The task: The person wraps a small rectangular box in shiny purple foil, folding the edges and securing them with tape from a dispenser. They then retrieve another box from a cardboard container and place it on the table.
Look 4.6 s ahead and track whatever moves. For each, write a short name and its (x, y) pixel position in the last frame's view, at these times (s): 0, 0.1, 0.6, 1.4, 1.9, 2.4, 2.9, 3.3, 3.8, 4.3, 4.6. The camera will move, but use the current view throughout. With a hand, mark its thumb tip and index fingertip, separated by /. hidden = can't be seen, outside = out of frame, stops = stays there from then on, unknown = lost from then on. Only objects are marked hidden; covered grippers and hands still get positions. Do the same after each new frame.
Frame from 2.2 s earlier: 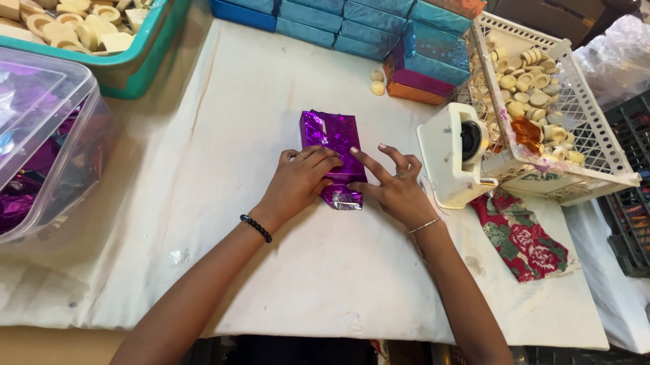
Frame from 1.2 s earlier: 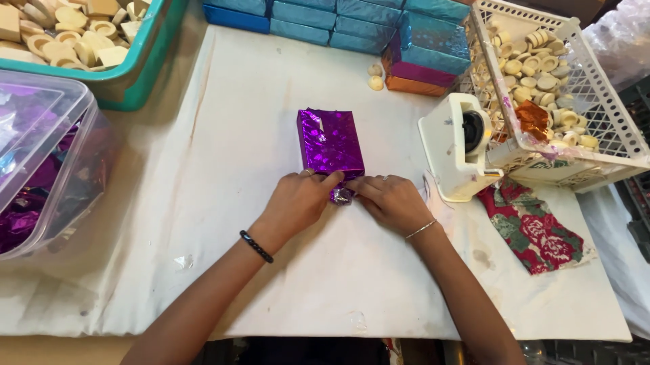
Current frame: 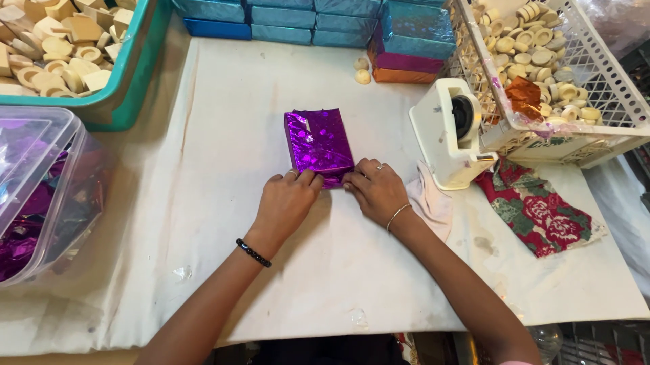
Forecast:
strip of clear tape: hidden hidden hidden hidden hidden hidden hidden hidden hidden (473, 142) (472, 158)
left hand: (306, 191)/(313, 183) (306, 193)/(310, 189) (304, 192)/(305, 191) (307, 194)/(310, 191) (311, 196)/(315, 183) (310, 182)/(310, 174) (315, 185)/(313, 159) (313, 180)/(313, 161) (313, 183)/(312, 163) stops
right hand: (345, 186)/(347, 180) (345, 186)/(346, 180) (346, 185)/(347, 180) (344, 182)/(345, 176) (344, 178)/(346, 174) (341, 184)/(348, 172) (341, 182)/(349, 177) (425, 143)/(434, 133) (486, 151)/(479, 155) (482, 154)/(479, 156) (487, 162)/(478, 165)

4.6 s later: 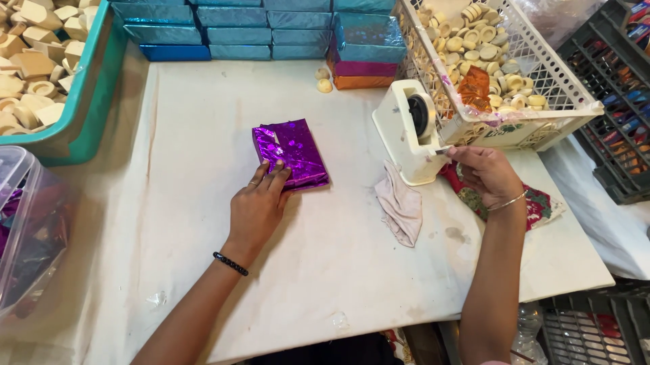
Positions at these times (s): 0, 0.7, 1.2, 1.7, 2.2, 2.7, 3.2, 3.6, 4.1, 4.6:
strip of clear tape: (442, 149) hidden hidden hidden (433, 138) (326, 190) hidden hidden hidden hidden
right hand: (456, 151)/(448, 155) (450, 159)/(445, 163) (446, 159)/(445, 165) (445, 161)/(447, 164) (435, 141)/(442, 136) (327, 208)/(327, 202) (307, 201)/(307, 192) (308, 199)/(310, 192) (311, 192)/(310, 183) (311, 188)/(314, 178)

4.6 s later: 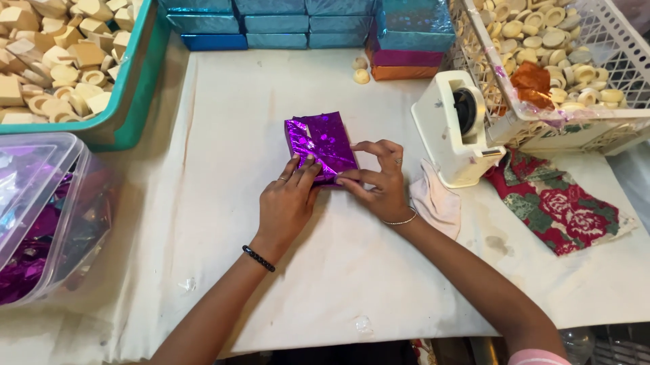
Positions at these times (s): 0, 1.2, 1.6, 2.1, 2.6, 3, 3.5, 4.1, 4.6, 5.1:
left hand: (317, 187)/(315, 166) (316, 189)/(315, 161) (315, 186)/(315, 165) (317, 187)/(315, 164) (320, 191)/(324, 182) (321, 190)/(323, 182) (319, 190)/(324, 183) (316, 190)/(327, 172) stops
right hand: (338, 186)/(342, 176) (334, 185)/(342, 153) (334, 183)/(340, 153) (335, 184)/(338, 154) (336, 183)/(337, 156) (337, 182)/(339, 155) (334, 181)/(340, 156) (340, 199)/(345, 194) (340, 200)/(341, 197) (338, 193)/(340, 189)

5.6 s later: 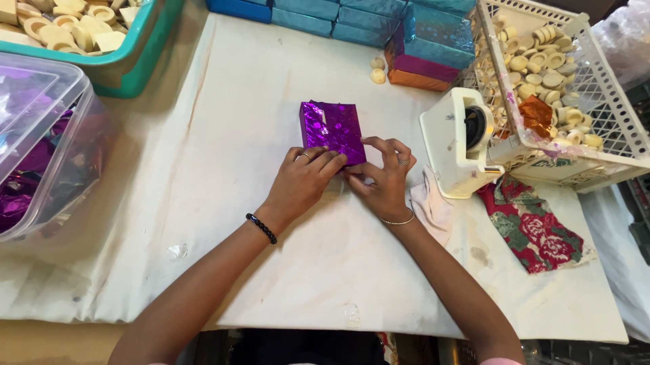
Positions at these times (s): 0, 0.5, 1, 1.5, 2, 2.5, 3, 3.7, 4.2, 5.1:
purple foil-wrapped box: (332, 137) (330, 137) (330, 137) (331, 137) (331, 140) (330, 138) (332, 138) (338, 130) (334, 130) (434, 37)
left hand: (326, 173)/(340, 156) (327, 174)/(341, 155) (326, 174)/(341, 155) (327, 174)/(341, 154) (334, 176)/(338, 154) (336, 175)/(339, 152) (329, 176)/(339, 160) (324, 176)/(336, 160) (318, 176)/(331, 164) (320, 177)/(324, 170)
right hand: (347, 176)/(351, 172) (342, 175)/(352, 157) (346, 171)/(353, 164) (344, 171)/(352, 163) (361, 149)/(361, 134) (356, 149)/(355, 136) (334, 103)/(341, 102) (353, 120)/(347, 94) (344, 133)/(347, 102) (401, 69)/(419, 26)

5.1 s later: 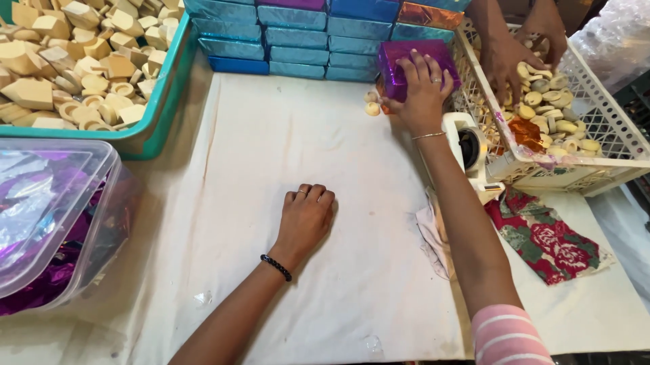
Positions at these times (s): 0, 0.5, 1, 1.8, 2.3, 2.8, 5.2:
purple foil-wrapped box: (417, 69) (420, 64) (424, 53) (429, 53) (443, 54) stops
left hand: (326, 207)/(329, 200) (327, 208)/(329, 201) (327, 209)/(328, 201) (329, 206)/(327, 203) (328, 207)/(325, 206) (332, 212)/(329, 208) outside
right hand: (391, 99)/(402, 60) (386, 88)/(405, 51) (387, 82)/(408, 45) (395, 65)/(412, 44) (360, 123)/(361, 93) (357, 206)/(351, 181) (416, 197)/(411, 180)

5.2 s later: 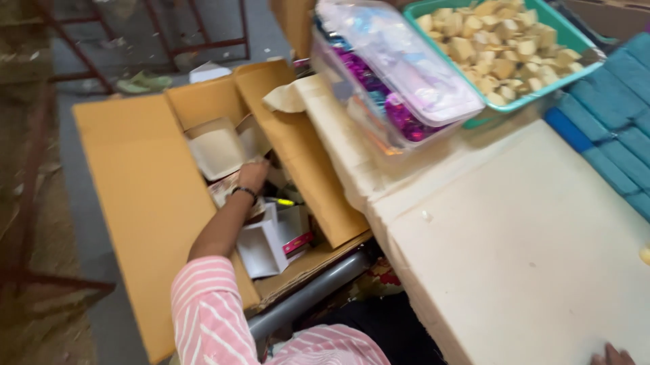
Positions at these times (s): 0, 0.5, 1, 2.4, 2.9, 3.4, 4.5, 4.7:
small printed white and pink carton: (225, 191) (225, 191) (225, 191) (225, 191) (225, 191) (225, 191) (291, 232) (327, 249)
right hand: (591, 348)/(603, 332) outside outside (568, 352)/(563, 355) unknown

